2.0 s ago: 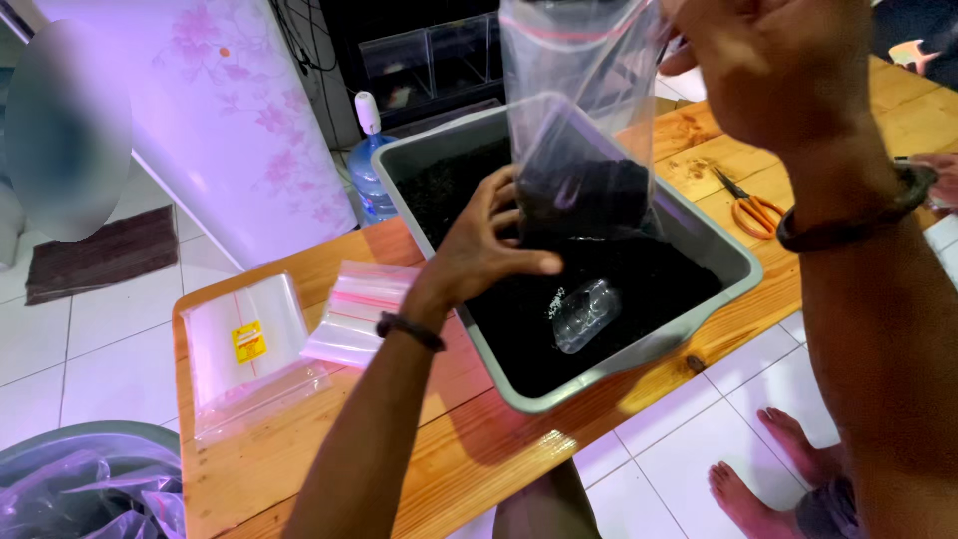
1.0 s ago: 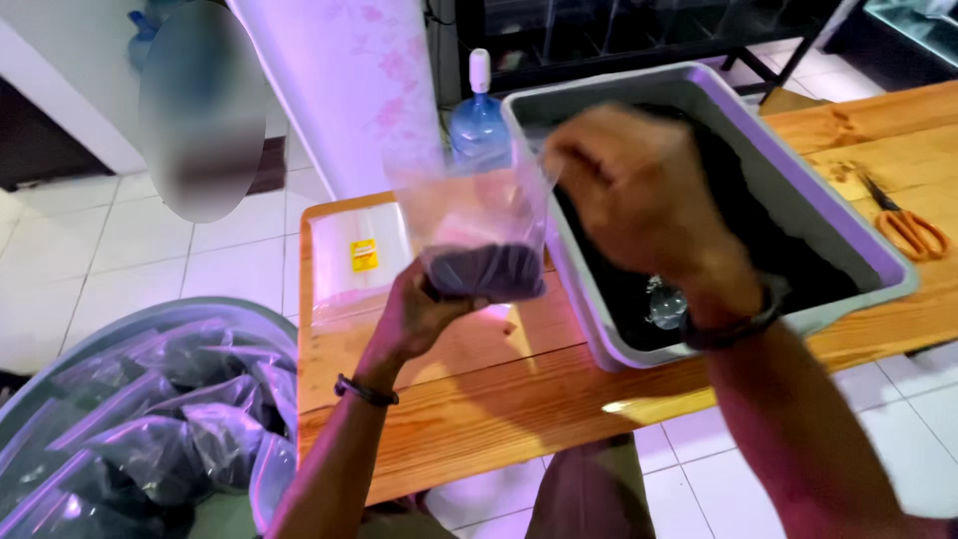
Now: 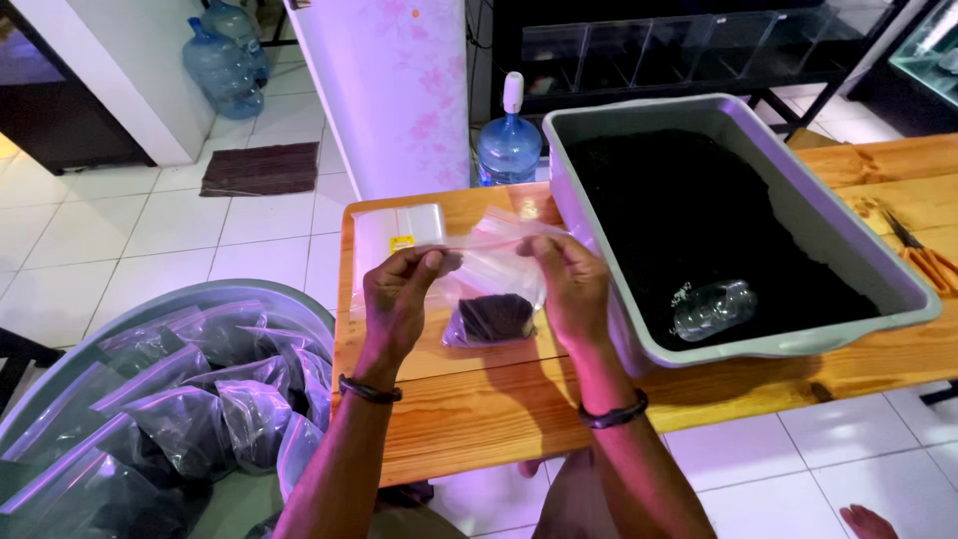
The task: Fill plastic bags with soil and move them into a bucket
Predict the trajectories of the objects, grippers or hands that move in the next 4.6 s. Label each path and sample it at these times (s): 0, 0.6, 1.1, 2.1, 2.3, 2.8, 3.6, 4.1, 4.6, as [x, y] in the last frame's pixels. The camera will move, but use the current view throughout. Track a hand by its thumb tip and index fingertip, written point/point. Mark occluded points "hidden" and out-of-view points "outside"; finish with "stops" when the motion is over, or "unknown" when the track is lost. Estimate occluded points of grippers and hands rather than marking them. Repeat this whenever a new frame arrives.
clear zip bag of soil: [489, 295] [476, 296] [472, 298] [469, 298] [469, 298] [473, 300] [466, 297] [442, 293] [155, 392]
left hand: [441, 252]/[450, 252] [433, 253]/[441, 248] [463, 252]/[447, 236] [453, 257]/[436, 222] [400, 247]/[379, 222] [475, 254]/[468, 240] [460, 260]/[443, 227] [411, 287]/[415, 283] [123, 409]/[128, 406]
right hand: [541, 239]/[524, 243] [528, 244]/[528, 236] [503, 245]/[523, 213] [483, 245]/[475, 244] [493, 248]/[487, 244] [487, 251]/[482, 244] [500, 300]/[511, 260] [486, 270]/[489, 279] [213, 341]/[234, 352]

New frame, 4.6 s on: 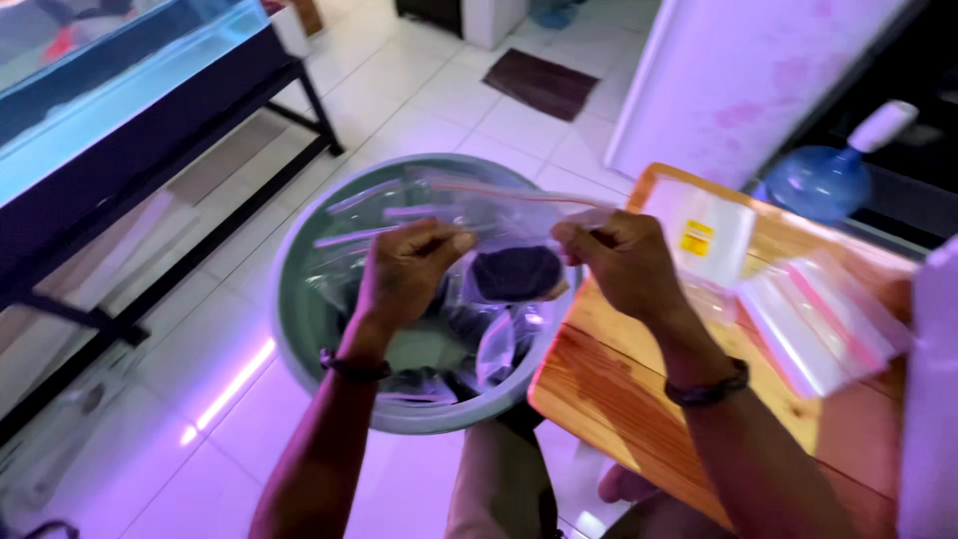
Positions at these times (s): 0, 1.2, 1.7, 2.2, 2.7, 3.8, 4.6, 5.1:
clear zip bag of soil: [515, 247] [422, 310] [431, 333] [445, 317] [436, 309] stops
clear zip bag with red seal: hidden hidden hidden hidden hidden [808, 331] [859, 335] [860, 310]
left hand: [470, 241]/[472, 240] [401, 293]/[404, 301] [426, 328]/[420, 333] [448, 275]/[447, 286] [712, 284]/[708, 283] [763, 303]/[757, 295] [795, 326]/[785, 309] [802, 255]/[797, 254]
right hand: [554, 230]/[560, 248] [443, 311]/[450, 315] [443, 312]/[449, 319] [458, 284]/[461, 292] [738, 288]/[732, 289] [807, 351]/[842, 341] [936, 333]/[907, 341] [922, 322]/[923, 314]

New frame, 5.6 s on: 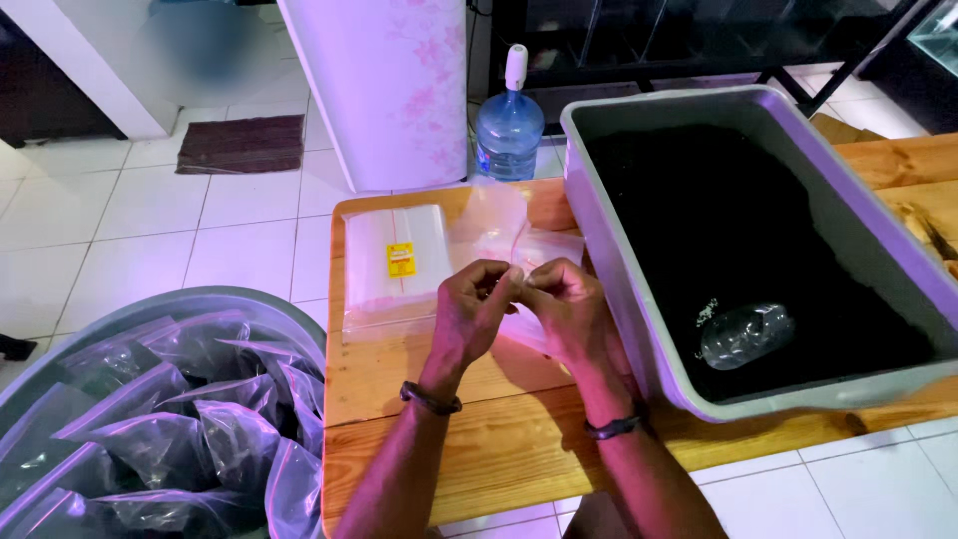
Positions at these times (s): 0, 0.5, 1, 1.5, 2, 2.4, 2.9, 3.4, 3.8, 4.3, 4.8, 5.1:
clear zip bag with red seal: [501, 252] [513, 252] [503, 277] [528, 262] [609, 268] [612, 274] [645, 266] [739, 197] [769, 211] [760, 203] stops
clear plastic scoop: [745, 335] [745, 335] [745, 335] [745, 335] [745, 335] [745, 335] [745, 335] [732, 334] [723, 338] [759, 266] [771, 187] hidden
left hand: [517, 272]/[518, 275] [511, 269]/[520, 276] [455, 262]/[446, 282] [499, 277]/[511, 272] [565, 304]/[573, 296] [574, 299]/[578, 298] [606, 271]/[595, 268] [694, 194]/[685, 182] [732, 214]/[716, 206] [718, 200]/[733, 166] [716, 208]/[701, 193] [712, 210]/[702, 191]
right hand: [511, 286]/[526, 284] [519, 277]/[522, 268] [544, 265]/[547, 269] [583, 265]/[557, 254] [686, 252]/[668, 235] [693, 250]/[661, 244] [733, 246]/[721, 226] [764, 321]/[753, 317] [756, 356]/[731, 319] [785, 293]/[783, 261] [756, 194]/[772, 185] [709, 254]/[708, 246]

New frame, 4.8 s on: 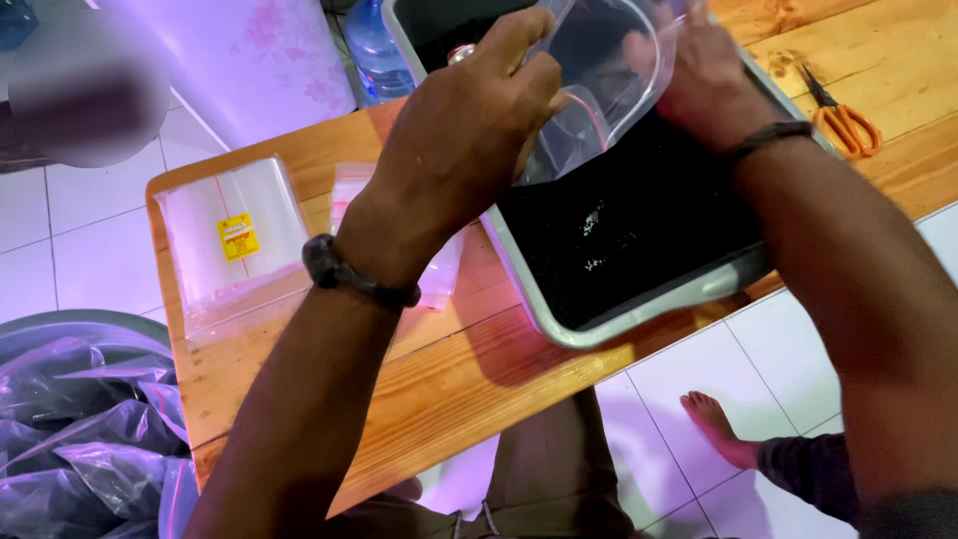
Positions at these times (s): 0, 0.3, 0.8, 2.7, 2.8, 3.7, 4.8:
clear zip bag with red seal: [596, 87] [596, 81] [599, 84] [601, 125] [603, 124] [629, 98] [609, 125]
clear plastic scoop: [647, 60] hidden hidden hidden hidden [594, 233] [752, 120]
left hand: [557, 101]/[533, 85] [553, 105]/[532, 83] [556, 104]/[539, 81] [588, 97]/[560, 102] [586, 98]/[559, 104] [626, 43]/[597, 42] [594, 102]/[555, 113]
right hand: [634, 71]/[649, 57] [601, 149]/[600, 140] [582, 190]/[568, 176] unknown

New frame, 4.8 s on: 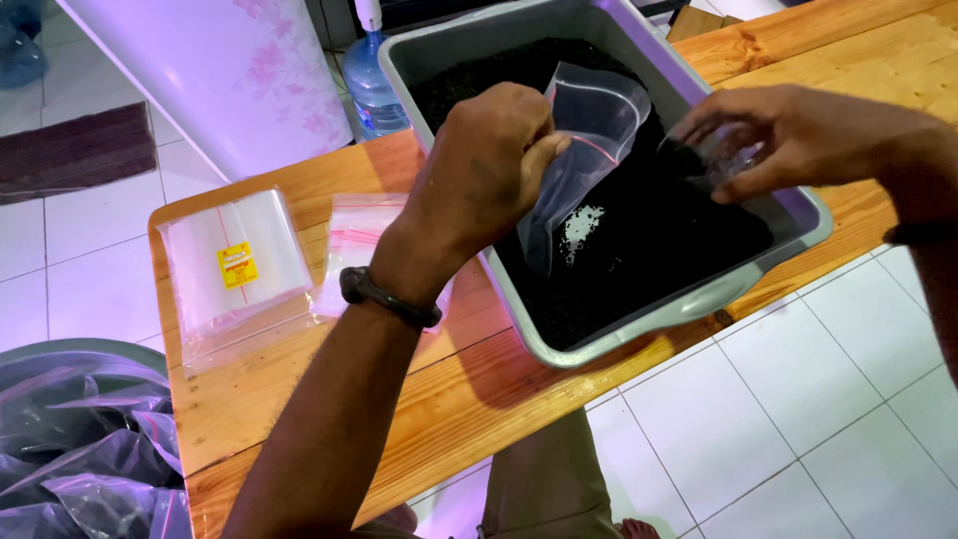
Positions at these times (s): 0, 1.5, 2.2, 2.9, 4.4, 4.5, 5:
clear plastic scoop: [711, 156] [645, 48] [636, 213] [626, 235] [697, 127] [676, 185] [606, 269]
left hand: [567, 141]/[532, 151] [570, 154]/[545, 162] [574, 148]/[559, 158] [572, 146]/[558, 156] [570, 153]/[547, 161] [573, 147]/[557, 155] [574, 143]/[566, 153]
right hand: [725, 200]/[676, 142] [693, 38]/[631, 2] [656, 221]/[624, 215] [657, 262]/[613, 231] [752, 109]/[705, 83] [713, 161]/[677, 150] [611, 280]/[581, 270]

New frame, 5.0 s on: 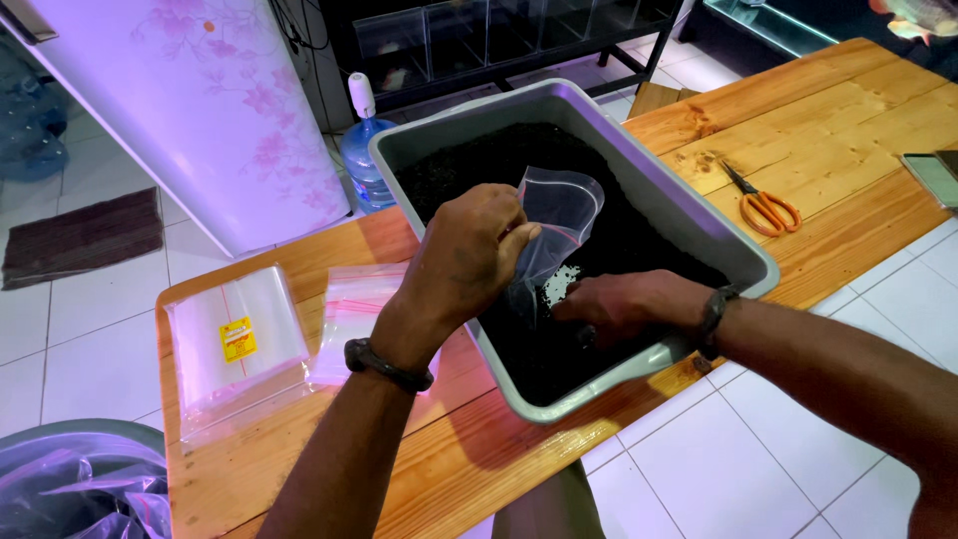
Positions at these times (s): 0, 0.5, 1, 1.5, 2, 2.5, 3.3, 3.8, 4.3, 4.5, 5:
clear plastic scoop: [587, 326] [617, 277] [614, 156] [591, 143] [616, 244] [578, 323] [637, 158] [575, 168] [636, 181] [612, 225] [583, 311]
left hand: [537, 221]/[531, 229] [536, 226]/[523, 232] [540, 233]/[518, 238] [535, 234]/[514, 239] [535, 227]/[524, 233] [535, 226]/[526, 232] [537, 235]/[515, 240] [534, 233]/[511, 237] [528, 233]/[510, 238] [528, 231]/[517, 232] [531, 230]/[524, 233]
right hand: [592, 337]/[564, 328] [644, 303]/[595, 266] [660, 181]/[606, 127] [635, 127]/[577, 103] [622, 240]/[600, 227] [599, 341]/[563, 329] [680, 196]/[625, 140] [626, 151]/[576, 128] [684, 173]/[642, 144] [637, 218]/[607, 207] [608, 331]/[571, 322]

